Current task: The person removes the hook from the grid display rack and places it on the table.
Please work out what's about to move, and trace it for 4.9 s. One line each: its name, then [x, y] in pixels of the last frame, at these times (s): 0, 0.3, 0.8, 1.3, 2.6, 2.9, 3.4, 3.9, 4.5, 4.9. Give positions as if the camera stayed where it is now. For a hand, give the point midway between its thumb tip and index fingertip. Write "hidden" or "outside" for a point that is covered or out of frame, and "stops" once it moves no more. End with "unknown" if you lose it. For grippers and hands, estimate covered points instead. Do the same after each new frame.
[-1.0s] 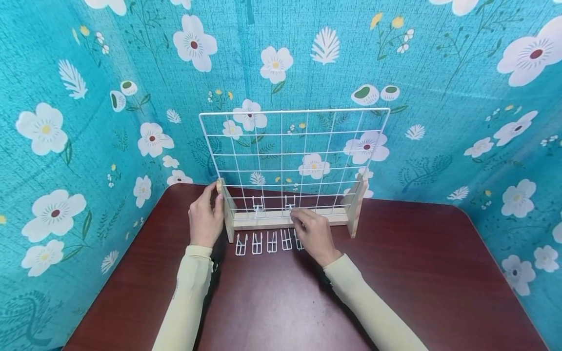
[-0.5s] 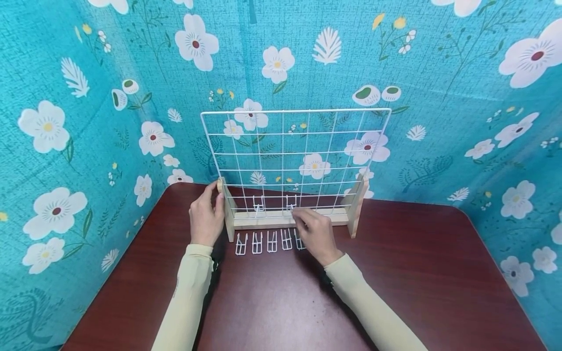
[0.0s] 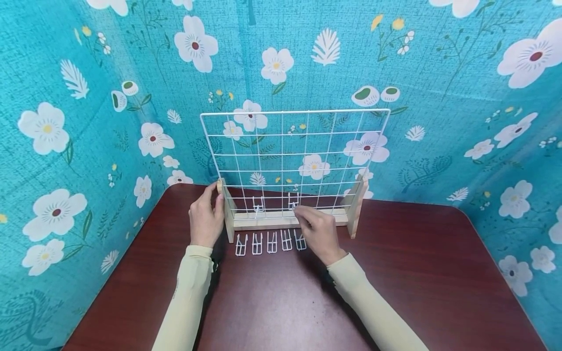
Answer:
white wire hook: [293, 202] [293, 202] [296, 206] [299, 210] [307, 216] [307, 219] [308, 224] [311, 229] [311, 234] [312, 236]
right hand: [299, 212] [298, 213] [302, 215] [304, 216] [312, 219] [312, 222] [312, 225] [315, 227] [315, 231] [316, 233]

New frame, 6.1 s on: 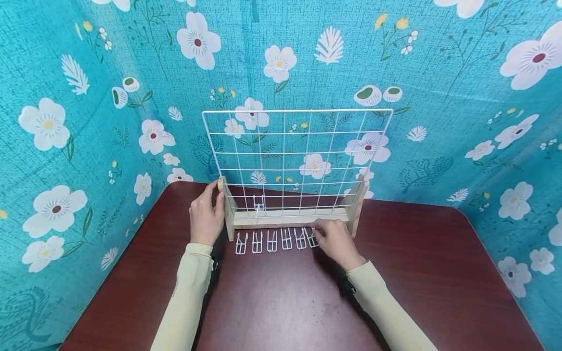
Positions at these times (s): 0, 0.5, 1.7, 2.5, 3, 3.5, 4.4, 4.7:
right hand: [318, 230] [318, 229] [309, 221] [297, 221] [292, 222] [289, 221] [283, 220] [282, 219]

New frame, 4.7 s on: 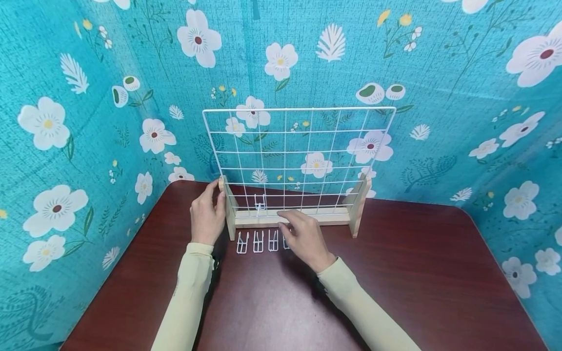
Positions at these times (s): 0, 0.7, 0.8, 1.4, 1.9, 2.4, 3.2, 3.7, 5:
right hand: [283, 219] [279, 218] [278, 217] [274, 216] [271, 215] [266, 214] [260, 214] stops

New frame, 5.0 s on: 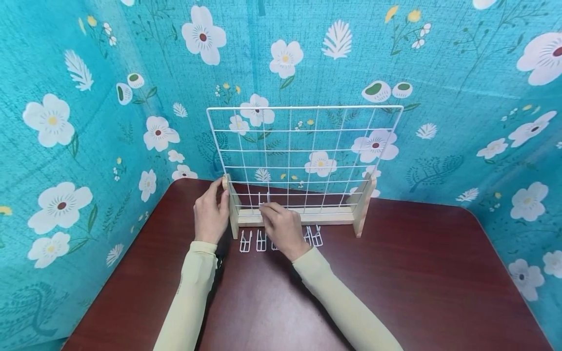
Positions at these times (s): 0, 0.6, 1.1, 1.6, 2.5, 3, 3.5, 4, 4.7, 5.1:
white wire hook: [264, 203] [262, 201] [265, 204] [269, 205] [279, 205] [284, 206] [288, 206] [292, 205] [300, 207] [307, 207]
right hand: [264, 209] [262, 209] [266, 210] [271, 210] [280, 211] [286, 211] [290, 212] [294, 211] [303, 213] [310, 212]

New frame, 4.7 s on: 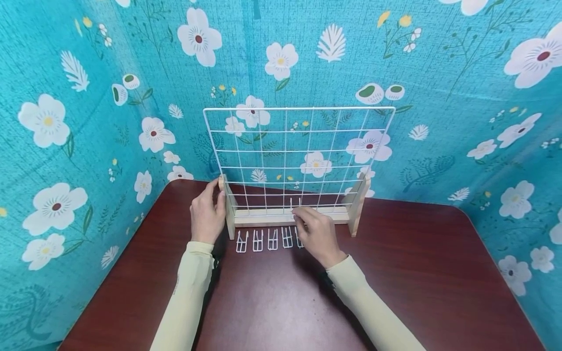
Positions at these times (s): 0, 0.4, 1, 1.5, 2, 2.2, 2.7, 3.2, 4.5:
white wire hook: [296, 207] [302, 207] [312, 207] [321, 208] [325, 213] [327, 214] [327, 222] [327, 228] hidden
right hand: [298, 213] [306, 212] [315, 211] [323, 213] [328, 216] [331, 217] [333, 219] [332, 223] unknown

